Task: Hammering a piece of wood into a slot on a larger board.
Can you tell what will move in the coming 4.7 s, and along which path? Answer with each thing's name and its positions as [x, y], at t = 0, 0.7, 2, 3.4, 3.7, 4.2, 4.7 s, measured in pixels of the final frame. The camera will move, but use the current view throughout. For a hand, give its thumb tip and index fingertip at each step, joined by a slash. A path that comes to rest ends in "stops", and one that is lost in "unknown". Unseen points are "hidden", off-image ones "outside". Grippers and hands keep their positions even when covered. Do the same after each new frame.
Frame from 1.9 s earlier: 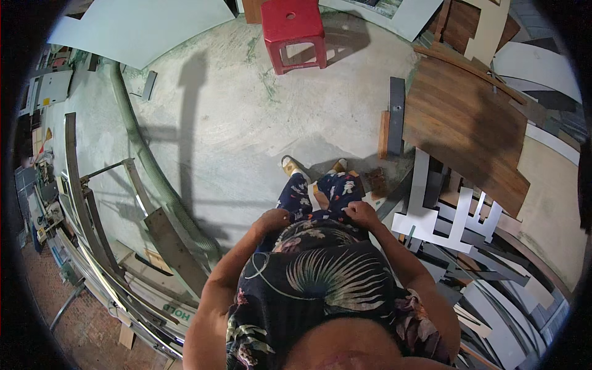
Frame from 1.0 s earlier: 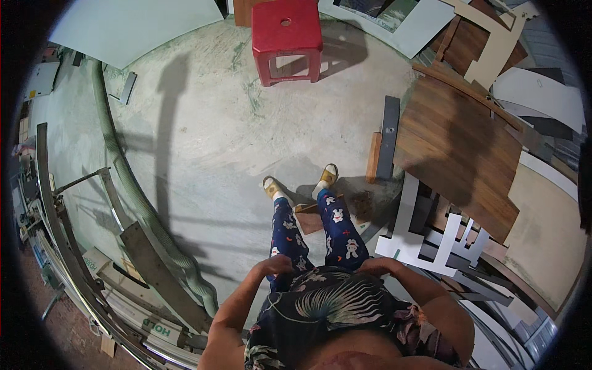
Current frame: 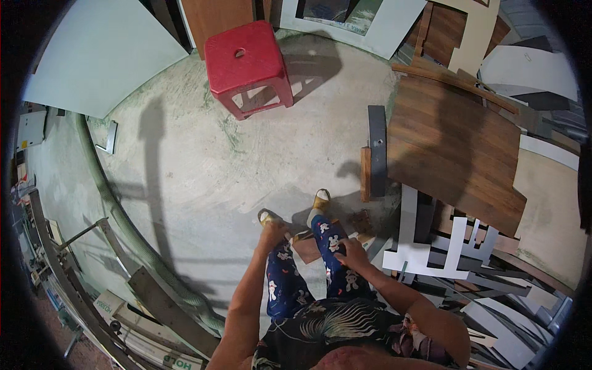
red plastic stool: [247, 68] [248, 67] [210, 141] [198, 191] [193, 206] [190, 204] [257, 155]
dark gray board with a hole: [377, 150] [377, 150] [377, 150] [370, 149] [325, 150] [294, 171] [294, 188]
left hand: [287, 228]/[284, 226] [247, 81]/[255, 83] [165, 161]/[163, 150] [170, 230]/[164, 220] [168, 237]/[165, 230] [162, 244]/[159, 236] [210, 184]/[199, 166]
right hand: [335, 258]/[341, 247] [324, 217]/[331, 202] [346, 187]/[348, 182] [383, 174]/[385, 178] [352, 166]/[357, 162] [319, 167]/[325, 164] [310, 161]/[302, 154]

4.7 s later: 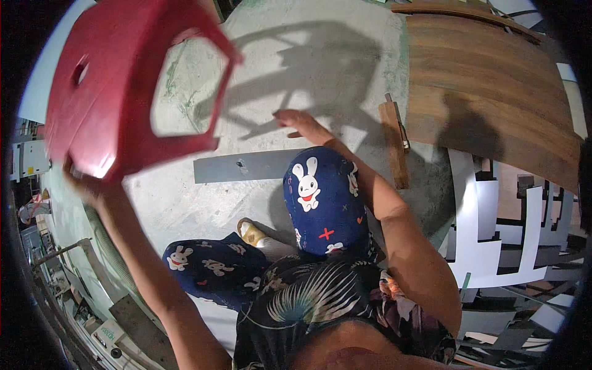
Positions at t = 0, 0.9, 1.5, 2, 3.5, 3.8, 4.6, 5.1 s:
red plastic stool: [130, 88] [308, 35] [250, 50] stops
long wooden block: [395, 145] [395, 145] [359, 141] [330, 132] stops
chisel with wooden handle: [401, 128] [401, 128] [401, 128] [386, 123] [210, 133] [233, 178] [233, 159] [214, 155]
left hand: [67, 152]/[78, 134] [242, 35]/[258, 45] [262, 181]/[255, 158] [264, 179]/[262, 154] [219, 151]/[207, 149] [266, 152]/[255, 129] [289, 130]/[283, 115] [262, 138]/[254, 128]
right hand: [282, 118]/[274, 115] [332, 111]/[357, 90] [366, 172]/[377, 160] [391, 137]/[404, 128] [231, 113]/[236, 92] [270, 144]/[272, 129] [285, 126]/[290, 118] [287, 86]/[291, 83]

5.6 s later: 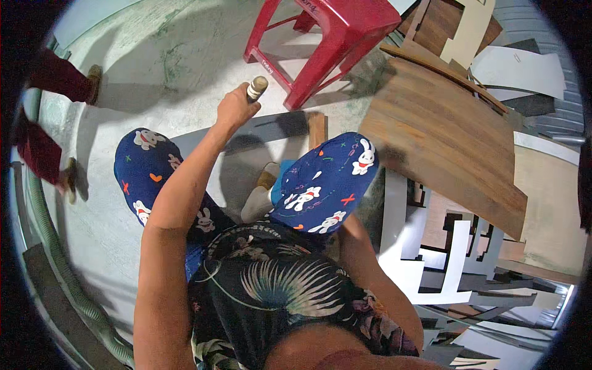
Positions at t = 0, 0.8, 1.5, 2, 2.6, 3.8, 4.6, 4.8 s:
long wooden block: [317, 131] [331, 126] [470, 136] [339, 40] [264, 73] [273, 93] [260, 105] [258, 106]
chisel with wooden handle: [254, 91] [196, 105] [212, 106] [200, 116] [201, 112] [199, 110] [199, 110] [203, 112]
left hand: [256, 105]/[249, 91] [206, 112]/[198, 108] [220, 111]/[212, 105] [210, 117]/[204, 115] [212, 112]/[206, 112] [208, 110]/[201, 110] [209, 111]/[201, 113] [212, 113]/[205, 113]
right hand: [377, 123]/[372, 121] [367, 136]/[365, 132] [440, 143]/[453, 137] [343, 82]/[352, 63] [273, 110]/[287, 80] [276, 107]/[294, 82] [269, 110]/[284, 85] [269, 110]/[283, 85]

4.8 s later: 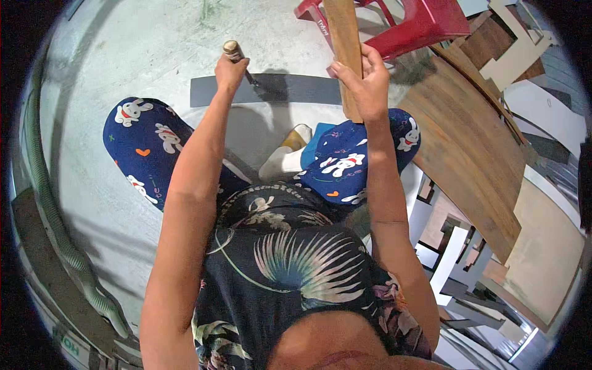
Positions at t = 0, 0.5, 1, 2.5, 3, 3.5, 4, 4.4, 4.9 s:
long wooden block: [346, 54] [319, 39] [287, 40] [293, 51] [299, 54] [304, 56] [288, 54] [288, 51] [285, 44]
chisel with wooden handle: [237, 57] [250, 67] [288, 101] [261, 64] [205, 57] [183, 73] [170, 101] [176, 91] [172, 99]
left hand: [247, 59]/[237, 59] [254, 74]/[248, 62] [278, 109]/[281, 97] [258, 75]/[250, 63] [215, 55]/[207, 54] [191, 67]/[186, 71] [170, 101]/[160, 102] [182, 88]/[172, 91] [176, 95]/[167, 102]
right hand: [332, 66]/[349, 46] [315, 52]/[322, 46] [298, 64]/[314, 53] [245, 99]/[242, 90] [295, 62]/[299, 54] [307, 72]/[321, 71] [288, 64]/[299, 71] [291, 61]/[299, 68] [289, 57]/[293, 61]

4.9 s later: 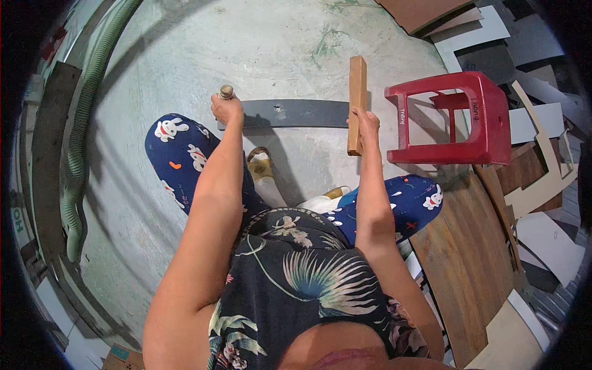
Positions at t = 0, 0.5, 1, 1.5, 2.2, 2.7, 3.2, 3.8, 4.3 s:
long wooden block: [357, 105] [370, 94] [416, 101] [403, 103] [298, 84] [242, 95] [236, 102] [332, 109] [316, 115]
chisel with wooden handle: [227, 95] [253, 79] [288, 93] [285, 94] [284, 89] [286, 86] [284, 90] [282, 89] [287, 98]
left hand: [232, 94]/[220, 96] [263, 81]/[251, 83] [298, 95]/[290, 95] [296, 97]/[286, 95] [296, 92]/[284, 87] [297, 88]/[286, 84] [296, 88]/[284, 84] [296, 91]/[280, 89] [299, 99]/[288, 98]
right hand: [353, 109]/[355, 114] [365, 99]/[362, 102] [393, 119]/[403, 107] [380, 117]/[394, 102] [322, 104]/[340, 47] [308, 119]/[306, 74] [299, 120]/[303, 73] [346, 135]/[368, 97] [327, 131]/[350, 82]

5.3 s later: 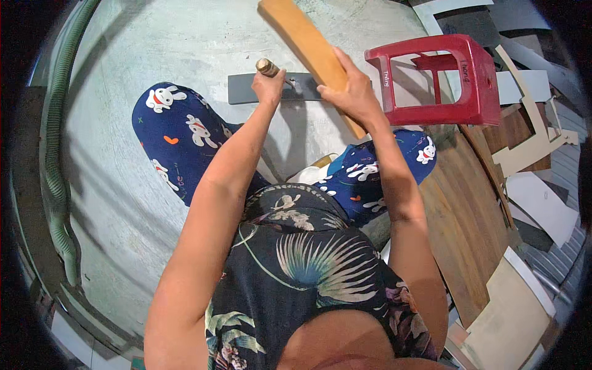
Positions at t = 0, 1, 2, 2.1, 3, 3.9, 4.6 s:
long wooden block: [314, 55] [303, 47] [288, 73] [291, 60] [326, 53] [289, 69] [300, 68]
right hand: [322, 90]/[333, 49] [313, 92]/[323, 41] [307, 104]/[307, 62] [310, 101]/[312, 56] [328, 86]/[341, 45] [310, 106]/[312, 65] [317, 99]/[323, 62]

